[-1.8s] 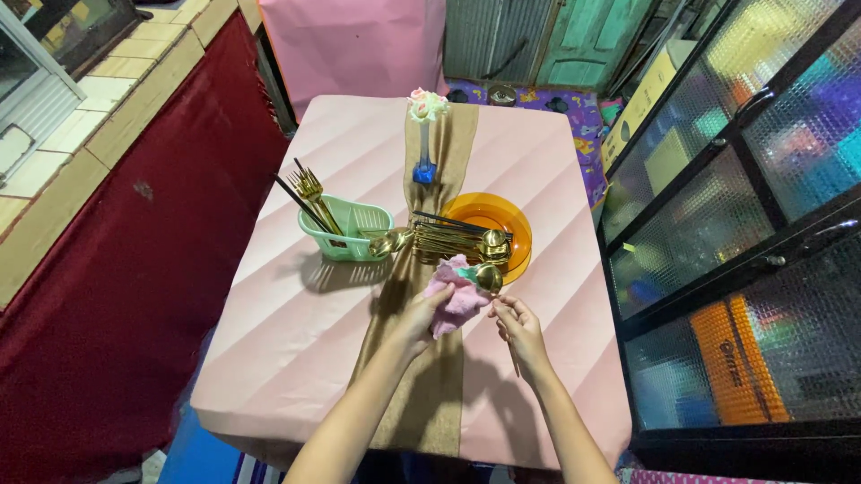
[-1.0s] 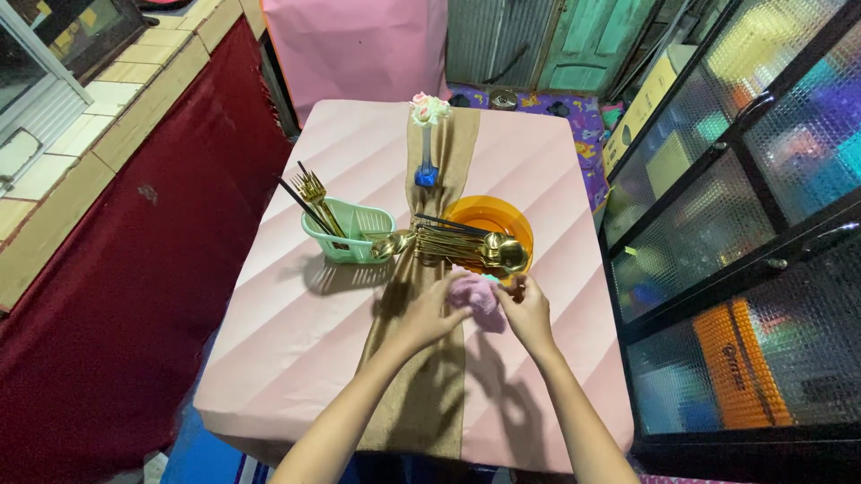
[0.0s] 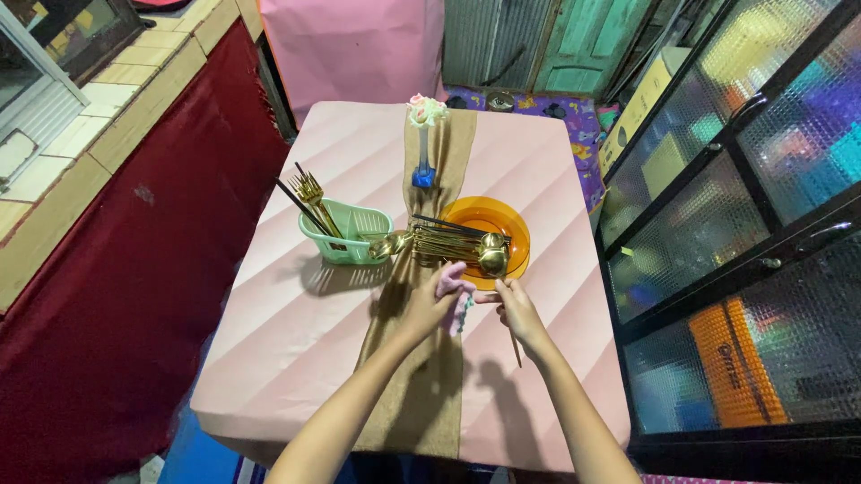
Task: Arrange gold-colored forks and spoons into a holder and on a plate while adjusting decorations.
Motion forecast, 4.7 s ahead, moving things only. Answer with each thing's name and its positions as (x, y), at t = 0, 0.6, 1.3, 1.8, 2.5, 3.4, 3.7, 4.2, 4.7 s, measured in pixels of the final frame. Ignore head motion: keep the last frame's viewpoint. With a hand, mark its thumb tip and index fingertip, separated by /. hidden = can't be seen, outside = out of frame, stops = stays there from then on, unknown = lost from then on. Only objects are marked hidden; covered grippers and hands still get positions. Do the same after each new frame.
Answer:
gold spoon: (504, 298) (483, 296) (484, 294) (488, 286) (483, 287) (481, 282) stops
pink and teal cloth: (455, 289) (457, 286) (450, 279) (472, 257) (464, 266) (464, 262) (468, 260) stops
left hand: (458, 292)/(454, 262) (460, 267)/(472, 273) (466, 268)/(470, 273) (481, 272)/(472, 240) (469, 288)/(482, 260) (448, 282)/(467, 261) (460, 280)/(482, 268) stops
right hand: (498, 279)/(494, 289) (485, 293)/(483, 297) (486, 293)/(483, 297) (485, 288)/(482, 291) stops

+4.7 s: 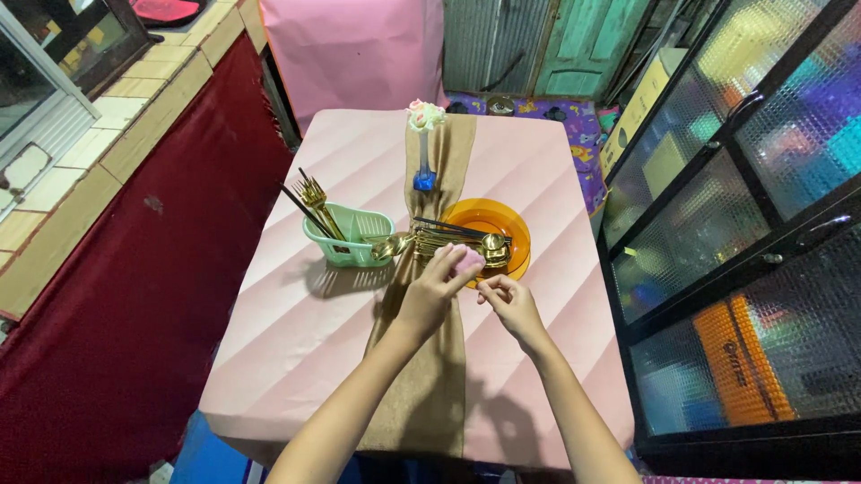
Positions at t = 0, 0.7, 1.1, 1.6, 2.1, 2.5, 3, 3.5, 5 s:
pink and teal cloth: (465, 261) (454, 262) (455, 258) (443, 273) (425, 248) (425, 255) (425, 257) (430, 259) (423, 267)
left hand: (450, 281)/(478, 264) (436, 282)/(464, 264) (436, 280)/(464, 259) (438, 272)/(453, 254) (418, 272)/(435, 238) (411, 281)/(435, 251) (414, 279)/(441, 253) (420, 281)/(447, 262) (416, 291)/(431, 252)
right hand: (482, 287)/(479, 291) (479, 281)/(477, 282) (474, 281)/(472, 284) (472, 293)/(464, 289) (491, 290)/(483, 295) (497, 292)/(489, 295) (504, 295)/(496, 297) (502, 295)/(494, 297) (496, 302)/(492, 305)

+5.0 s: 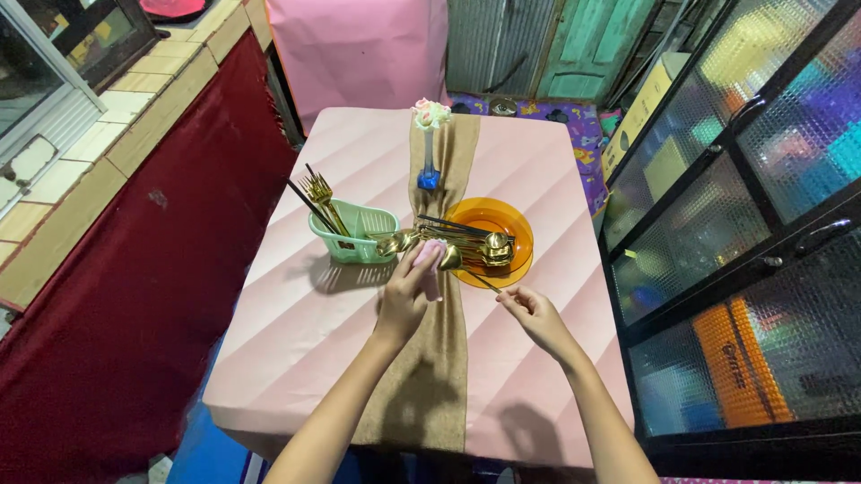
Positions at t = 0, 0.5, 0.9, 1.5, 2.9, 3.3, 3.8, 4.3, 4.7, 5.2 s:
pink and teal cloth: (430, 263) (431, 264) (433, 249) (426, 254) (423, 243) (424, 245) (422, 247) stops
right hand: (502, 299)/(498, 302) (498, 299)/(494, 298) (490, 306)/(480, 321) (494, 296)/(487, 316) (497, 292)/(490, 310) (496, 292)/(489, 310) (498, 296)/(492, 314) (501, 300)/(495, 320) stops

